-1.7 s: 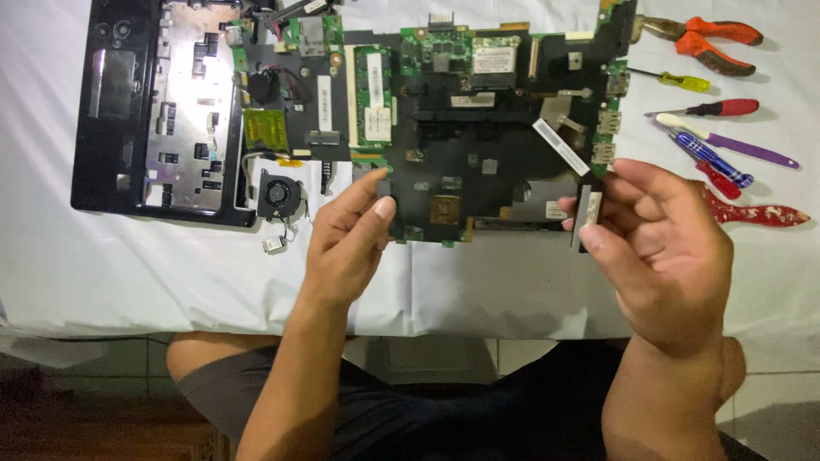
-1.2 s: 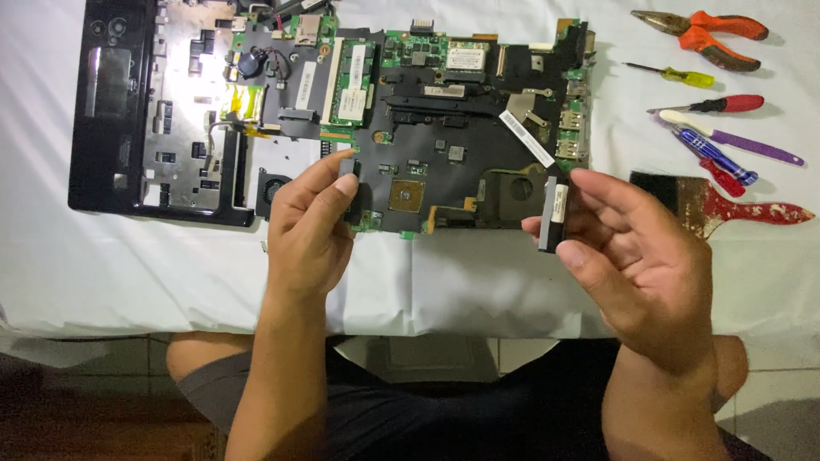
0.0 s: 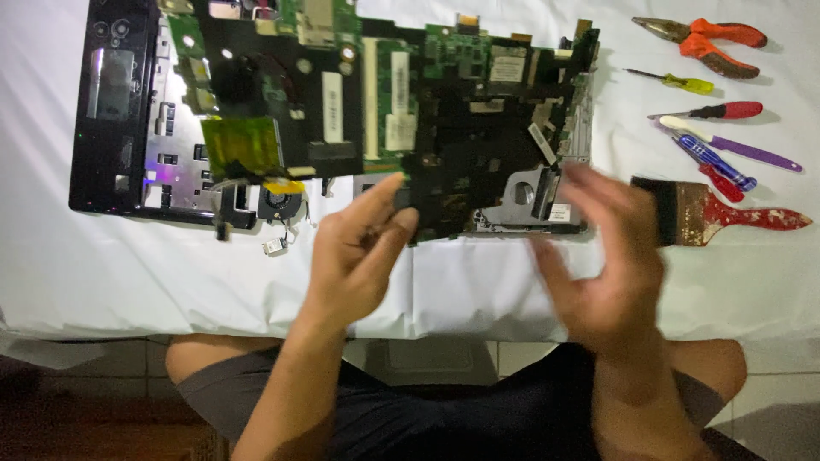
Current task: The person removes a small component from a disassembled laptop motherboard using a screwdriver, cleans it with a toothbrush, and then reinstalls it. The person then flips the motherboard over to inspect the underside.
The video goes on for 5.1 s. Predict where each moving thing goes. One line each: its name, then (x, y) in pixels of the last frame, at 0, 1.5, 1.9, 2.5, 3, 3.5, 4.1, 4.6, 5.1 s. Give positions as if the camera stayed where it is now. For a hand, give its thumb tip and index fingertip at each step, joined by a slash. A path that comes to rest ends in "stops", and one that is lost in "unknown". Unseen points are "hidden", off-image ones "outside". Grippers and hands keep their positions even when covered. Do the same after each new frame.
black and green laptop motherboard: (423, 109) (544, 129) (516, 139) (519, 147) (493, 179) (503, 184) (481, 159) (486, 171) (479, 170)
left hand: (410, 216)/(421, 183) (398, 232)/(388, 186) (386, 226)/(375, 187) (411, 244)/(419, 239) (419, 227)/(428, 208) (443, 237)/(447, 228) (460, 232)/(468, 205) (462, 237)/(472, 219) (460, 240)/(469, 215)
right hand: (524, 243)/(558, 190) (539, 239)/(564, 200) (538, 233)/(549, 219) (535, 233)/(540, 212) (476, 264)/(484, 240) (513, 239)/(527, 245) (466, 209)/(456, 185) (459, 214)/(461, 201) (461, 211)/(462, 198)

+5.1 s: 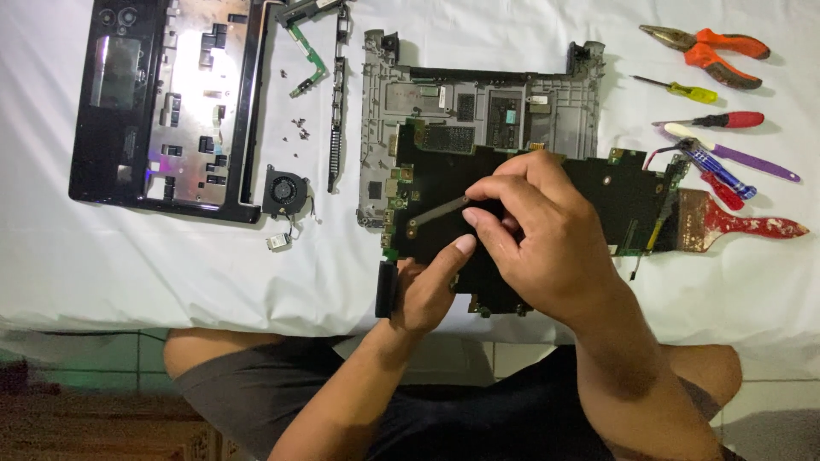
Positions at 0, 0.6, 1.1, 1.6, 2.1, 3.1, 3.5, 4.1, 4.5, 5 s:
black and green laptop motherboard: (487, 170) (503, 190) (500, 189) (502, 194) (492, 187) (487, 185) (484, 202) (479, 214) (478, 218) (477, 212)
left hand: (466, 240)/(475, 216) (434, 228)/(439, 200) (436, 249)/(442, 233) (443, 250)/(436, 229) (424, 262)/(425, 235) (425, 242)/(417, 220) (425, 261)/(410, 233) (412, 255)/(411, 227) (411, 259)/(411, 233) (403, 253)/(394, 211)
right hand: (470, 210)/(472, 197) (491, 213)/(516, 193) (482, 206)/(508, 199) (515, 187)/(522, 191) (554, 200)/(549, 177) (539, 219)/(530, 209) (532, 237)/(529, 226) (527, 246)/(519, 246) stops

